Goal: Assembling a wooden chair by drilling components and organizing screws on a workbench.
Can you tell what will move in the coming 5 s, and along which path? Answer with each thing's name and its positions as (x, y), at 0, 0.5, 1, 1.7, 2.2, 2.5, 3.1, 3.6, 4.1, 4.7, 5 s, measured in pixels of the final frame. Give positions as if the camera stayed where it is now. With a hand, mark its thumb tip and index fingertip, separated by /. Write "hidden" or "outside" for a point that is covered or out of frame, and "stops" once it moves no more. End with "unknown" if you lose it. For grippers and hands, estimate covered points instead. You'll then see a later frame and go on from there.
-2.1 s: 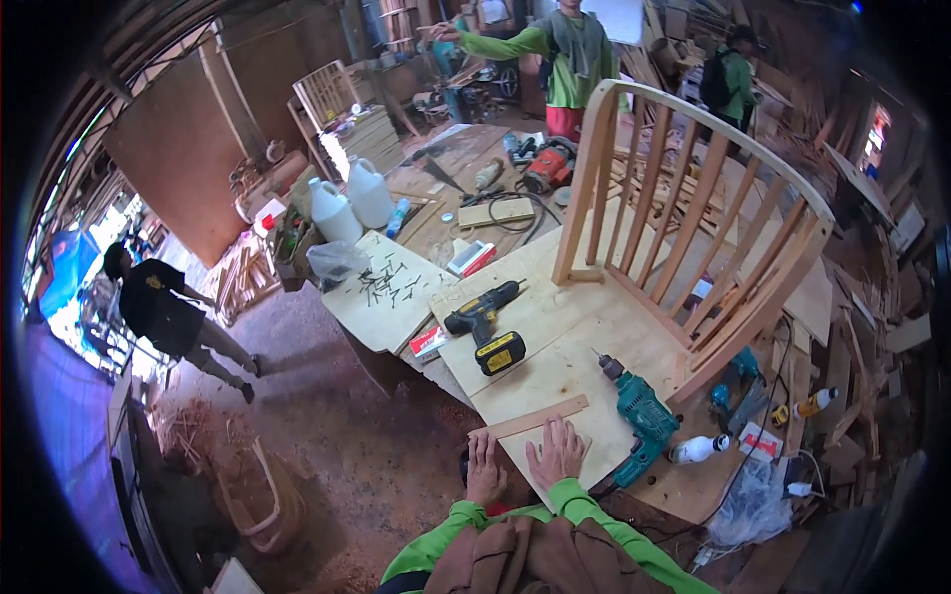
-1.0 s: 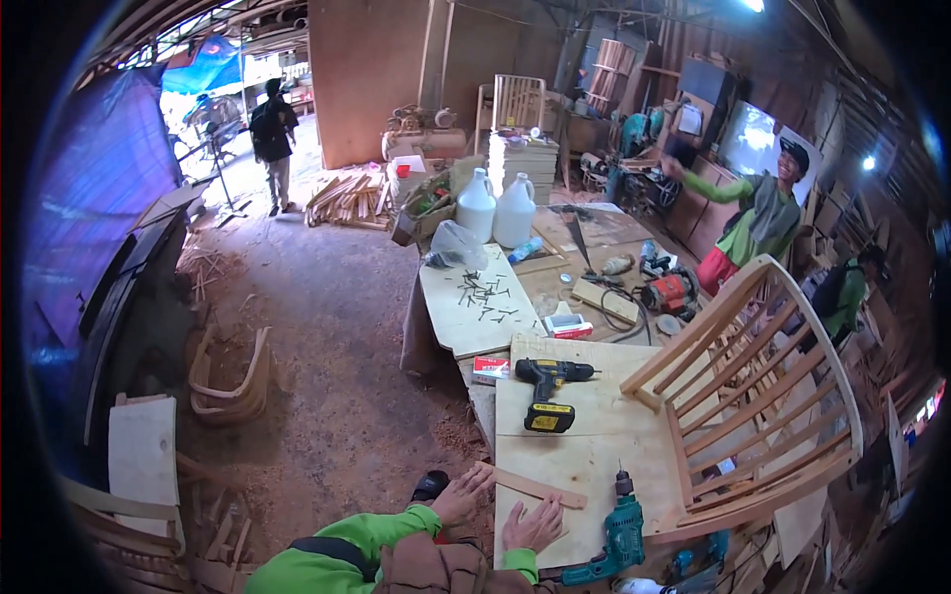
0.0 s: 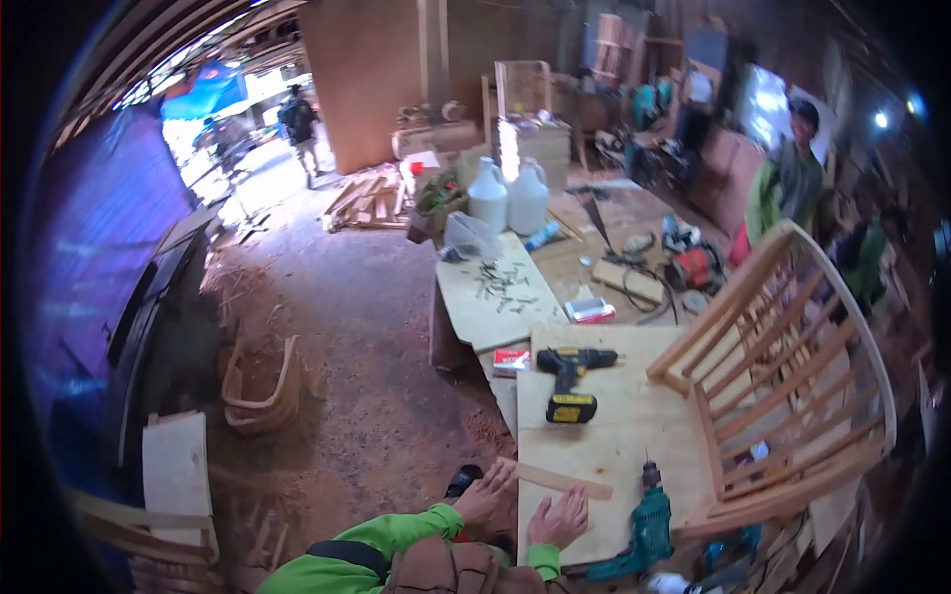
left hand: (501, 503)/(515, 476) (494, 510)/(504, 471) (496, 510)/(505, 473) (500, 504)/(505, 468) (506, 503)/(508, 465) (507, 499)/(507, 463) (501, 485)/(516, 462) (506, 497)/(504, 453) (512, 490)/(506, 450) (512, 475)/(507, 442) (505, 472)/(503, 443)

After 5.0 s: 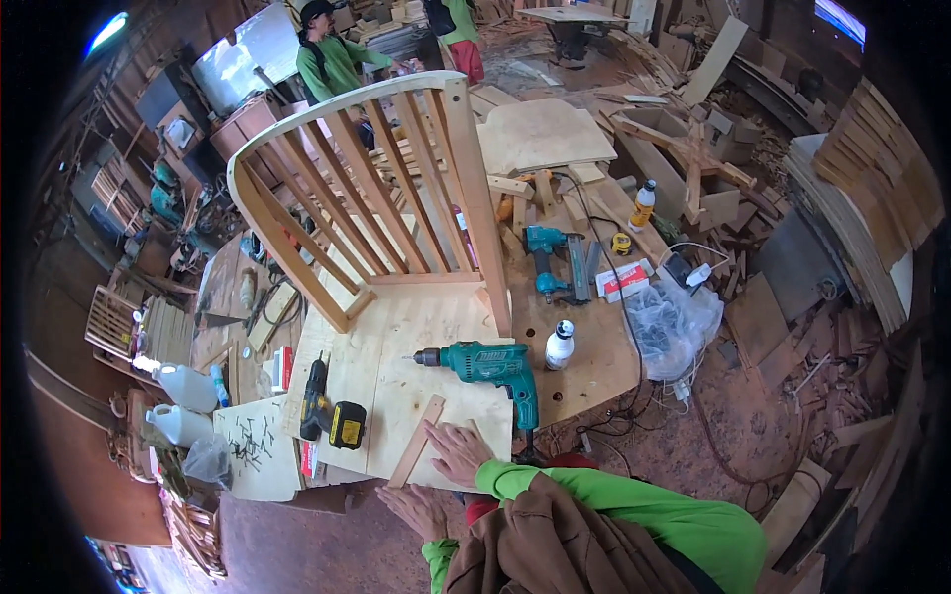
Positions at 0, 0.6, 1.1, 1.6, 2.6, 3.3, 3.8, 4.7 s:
right hand: (436, 460)/(432, 427) (437, 459)/(430, 426) (438, 459)/(430, 425) (438, 460)/(430, 428) (438, 459)/(432, 425) (439, 459)/(431, 426) (444, 461)/(436, 430) (462, 437)/(458, 414)

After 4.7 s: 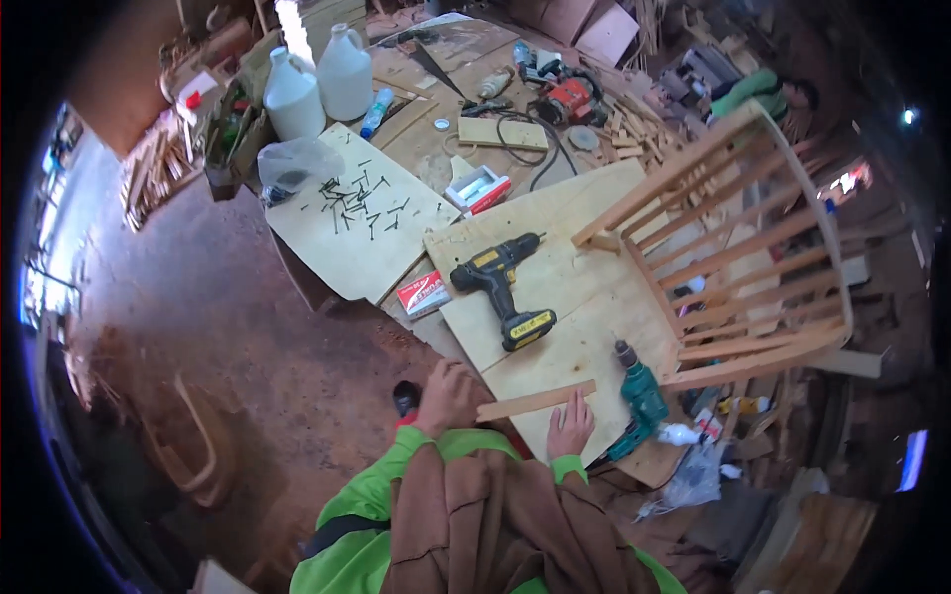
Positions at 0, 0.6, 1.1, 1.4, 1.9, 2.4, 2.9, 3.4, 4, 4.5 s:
black screw: hidden hidden hidden hidden hidden (374, 227) (345, 177) (325, 180) (344, 120) (338, 142)
left hand: (468, 381)/(467, 372) (352, 356)/(350, 353) (307, 261)/(305, 259) (311, 226)/(307, 221) (334, 232)/(339, 226) (340, 242)/(347, 230) (338, 242)/(348, 227) (334, 238)/(343, 230) (307, 208)/(305, 202) (288, 163)/(295, 152)
right hand: (557, 410)/(573, 394) (490, 360)/(497, 355) (372, 256)/(377, 249) (364, 244)/(365, 237) (366, 234)/(371, 231) (371, 225)/(376, 222) (347, 180)/(347, 177) (330, 175)/(333, 177) (347, 118)/(338, 126) (338, 140)/(338, 145)

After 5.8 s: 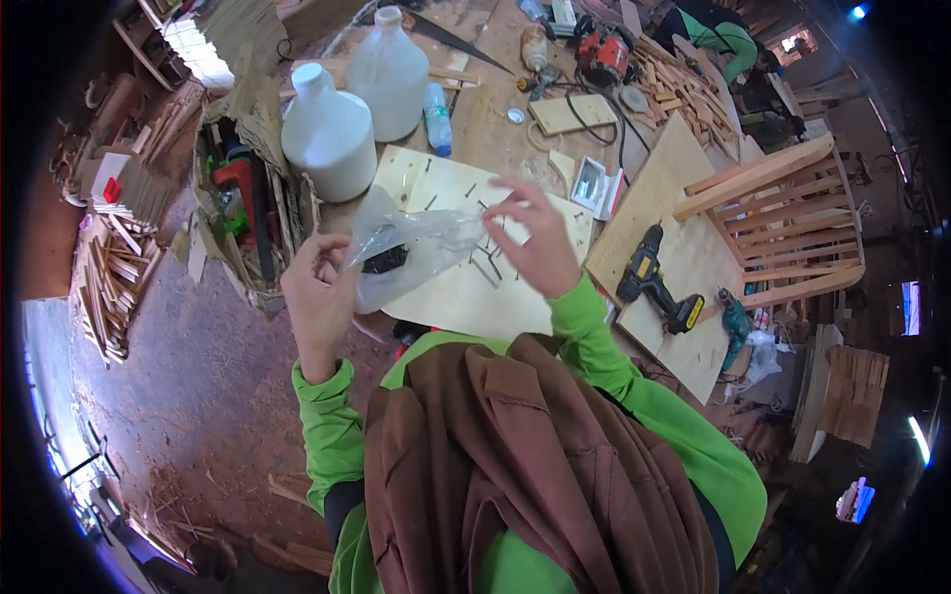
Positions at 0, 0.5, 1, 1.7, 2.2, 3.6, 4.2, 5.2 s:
clear plastic bag of screws: (404, 248) (426, 271) (416, 281) (411, 284) (401, 286) (411, 271) (394, 276) (408, 266)
left hand: (354, 253)/(347, 248) (400, 294)/(378, 280) (377, 291)/(365, 279) (360, 343)/(353, 331) (350, 341)/(342, 329) (362, 307)/(355, 279) (337, 309)/(334, 291) (386, 285)/(384, 270)
right hand: (486, 234)/(486, 224) (518, 269)/(526, 263) (483, 268)/(486, 253) (463, 238)/(462, 231) (455, 220)/(455, 213) (445, 216)/(441, 210) (399, 227)/(399, 219) (428, 292)/(429, 278)

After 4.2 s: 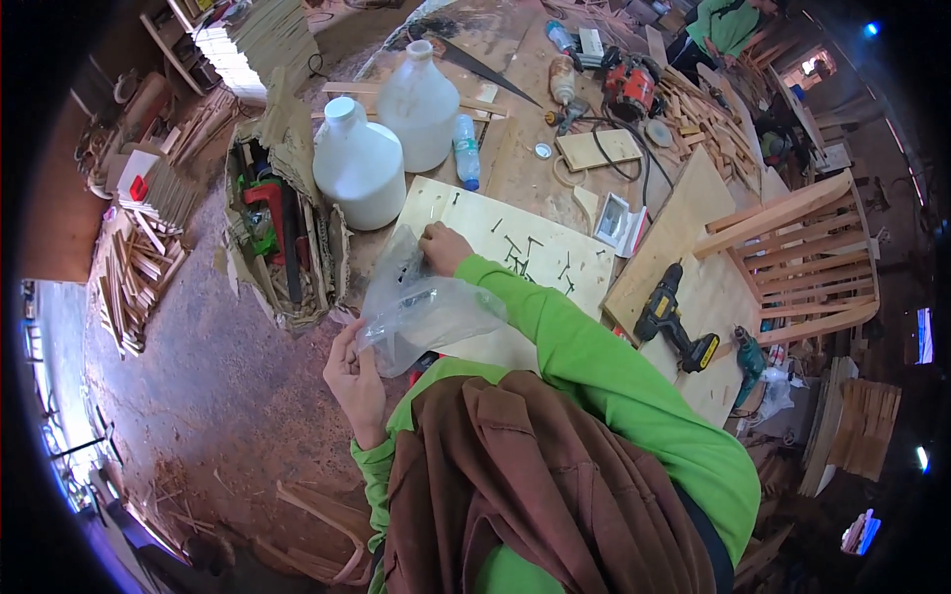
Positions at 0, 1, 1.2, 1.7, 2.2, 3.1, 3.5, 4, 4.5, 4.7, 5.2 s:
clear plastic bag of screws: (421, 309) (435, 301) (433, 306) (449, 305) (449, 305) (475, 292) (501, 270) stops
black screw: hidden hidden hidden hidden (545, 290) (539, 292) (534, 302) (529, 304) (531, 298) stops
left hand: (364, 337)/(362, 319) (413, 319)/(412, 304) (409, 327)/(408, 312) (380, 357)/(379, 356) (458, 381)/(454, 379) (400, 350)/(407, 370) (437, 349)/(430, 350) (459, 294)/(449, 283) (462, 287)/(439, 267) (448, 293)/(438, 277) (453, 313)/(446, 307)
right hand: (427, 256)/(427, 248) (453, 325)/(454, 311) (484, 317)/(482, 307) (568, 293)/(575, 273) (560, 292)/(561, 285) (550, 298)/(544, 286) (538, 304)/(540, 299) (531, 307)/(532, 299) stops

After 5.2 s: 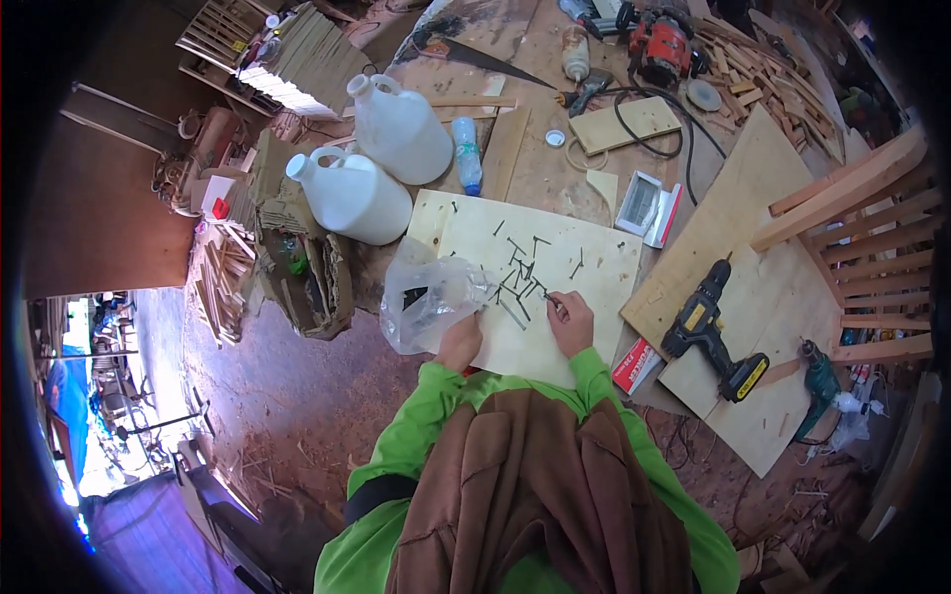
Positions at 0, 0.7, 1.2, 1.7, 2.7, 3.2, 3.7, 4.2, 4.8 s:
clear plastic bag of screws: (426, 298) (415, 289) (408, 282) (425, 286) (425, 286) (425, 286) (426, 293) stops
left hand: (474, 315)/(468, 309) (410, 309)/(407, 290) (391, 304)/(395, 254) (452, 322)/(447, 314) (462, 332)/(458, 327) (428, 326)/(427, 309) (382, 318)/(379, 313) (495, 330)/(489, 322) (489, 298)/(485, 291)
right hand: (550, 303)/(551, 295) (551, 302)/(551, 295) (428, 299)/(425, 280) (550, 299)/(552, 291) (447, 299)/(454, 292) (507, 308)/(508, 307) (456, 320)/(454, 308) (540, 316)/(539, 308) (539, 312)/(542, 308)

